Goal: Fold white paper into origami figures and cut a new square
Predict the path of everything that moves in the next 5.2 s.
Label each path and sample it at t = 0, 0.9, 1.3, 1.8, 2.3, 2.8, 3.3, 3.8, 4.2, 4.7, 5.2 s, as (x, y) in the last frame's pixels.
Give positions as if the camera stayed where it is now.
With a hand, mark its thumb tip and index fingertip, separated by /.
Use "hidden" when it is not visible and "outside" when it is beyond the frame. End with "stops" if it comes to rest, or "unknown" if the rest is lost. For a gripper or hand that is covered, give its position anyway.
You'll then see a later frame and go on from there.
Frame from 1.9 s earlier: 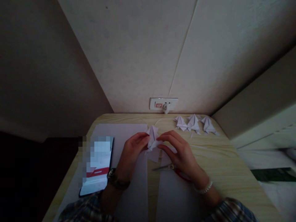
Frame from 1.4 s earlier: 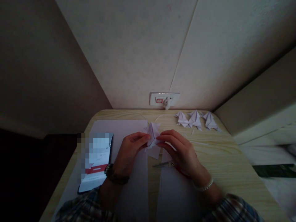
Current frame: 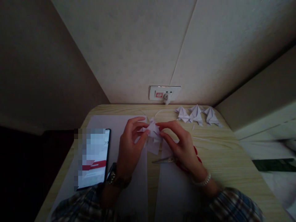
white paper origami figure: (153, 130) (162, 142) (162, 143) (162, 144) (162, 144) (162, 144) (162, 144) (162, 143) (162, 143) (160, 143) (156, 134)
left hand: (150, 130)/(146, 120) (156, 134)/(157, 131) (157, 135)/(158, 131) (158, 137)/(159, 132) (158, 136)/(158, 132) (159, 137)/(159, 132) (158, 137)/(159, 132) (159, 137)/(159, 133) (158, 136)/(159, 133) (158, 135)/(155, 133) (155, 132)/(150, 130)
right hand: (160, 133)/(156, 127) (163, 134)/(164, 134) (164, 135)/(165, 137) (164, 136)/(165, 138) (164, 135)/(165, 137) (163, 135)/(164, 138) (164, 134)/(165, 137) (163, 135)/(165, 138) (163, 134)/(164, 137) (161, 135)/(162, 137) (161, 131)/(160, 133)

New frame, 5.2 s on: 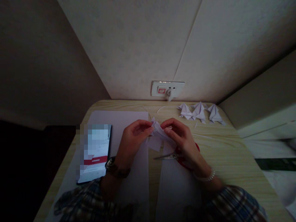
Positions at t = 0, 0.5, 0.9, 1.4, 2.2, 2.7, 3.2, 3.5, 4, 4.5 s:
left hand: (158, 128)/(152, 126) (160, 130)/(152, 130) (159, 131)/(151, 127) (159, 131)/(150, 124) (159, 134)/(153, 124) (159, 134)/(154, 126) (160, 135)/(155, 126) (159, 133)/(153, 126) (159, 134)/(156, 127) (158, 129)/(151, 127)
right hand: (164, 127)/(162, 129) (159, 130)/(162, 133) (160, 130)/(163, 133) (158, 131)/(162, 134) (158, 131)/(162, 134) (158, 130)/(163, 135) (159, 130)/(162, 135) (157, 130)/(159, 134) (158, 129)/(161, 133) (156, 132)/(158, 132)

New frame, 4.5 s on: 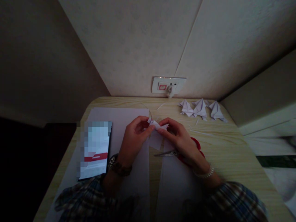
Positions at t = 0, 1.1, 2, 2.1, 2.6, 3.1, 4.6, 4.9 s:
white paper origami figure: (156, 126) (157, 129) (158, 123) (157, 121) (156, 122) (157, 124) (161, 119) (161, 118)
right hand: (157, 129)/(158, 129) (165, 122)/(166, 122) (160, 124)/(163, 128) (160, 125)/(163, 129) (160, 125)/(164, 132) (160, 126)/(164, 132) (164, 123)/(168, 129) (165, 122)/(169, 130)

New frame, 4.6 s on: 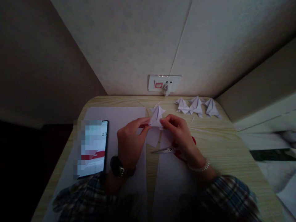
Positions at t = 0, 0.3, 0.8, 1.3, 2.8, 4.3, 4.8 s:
white paper origami figure: (157, 117) (157, 116) (157, 116) (156, 117) (160, 133) stops
left hand: (150, 125)/(151, 120) (150, 124)/(151, 119) (151, 123)/(148, 114) (153, 122)/(146, 114) (158, 131)/(155, 125) (158, 131)/(153, 122) (158, 130)/(154, 121)
right hand: (160, 120)/(164, 126) (160, 120)/(165, 127) (160, 119)/(165, 127) (156, 122)/(162, 129) (161, 130)/(164, 131) (156, 128)/(163, 133) (158, 128)/(162, 131)

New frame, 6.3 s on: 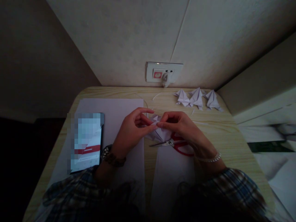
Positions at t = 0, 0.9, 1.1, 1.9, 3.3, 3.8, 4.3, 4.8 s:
white paper origami figure: (159, 129) (155, 125) (154, 124) (154, 120) (156, 121) (155, 123) (156, 123) (158, 128)
left hand: (161, 127)/(154, 114) (156, 121)/(151, 113) (156, 121)/(151, 112) (156, 121)/(150, 109) (155, 119)/(156, 115) (155, 120)/(157, 115) (155, 118)/(156, 112) (157, 120)/(157, 115)
right hand: (155, 125)/(163, 127) (154, 122)/(158, 125) (154, 121)/(159, 126) (155, 120)/(161, 124) (160, 116)/(165, 120) (159, 117)/(166, 122) (160, 115)/(163, 115) (162, 117)/(165, 115)

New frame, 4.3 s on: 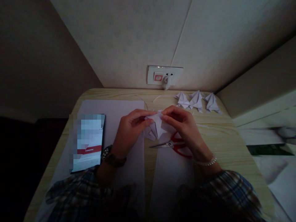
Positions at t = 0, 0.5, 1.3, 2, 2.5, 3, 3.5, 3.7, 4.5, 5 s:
white paper origami figure: (156, 125) (158, 130) (156, 120) (155, 124) (152, 116) stops
left hand: (155, 120)/(156, 114) (158, 122)/(157, 117) (153, 120)/(151, 113) (155, 123)/(150, 122) (153, 122)/(149, 118) (153, 125)/(154, 124) (150, 127)/(151, 128) (150, 127)/(151, 129) (151, 125)/(152, 129) (149, 122)/(152, 127)
right hand: (160, 117)/(163, 117) (162, 119)/(165, 117) (164, 114)/(162, 108) (159, 118)/(158, 116) (156, 124)/(153, 120) (155, 125)/(156, 127) (152, 128)/(154, 128) (153, 127)/(154, 127) (155, 125)/(154, 127) (155, 123)/(153, 125)

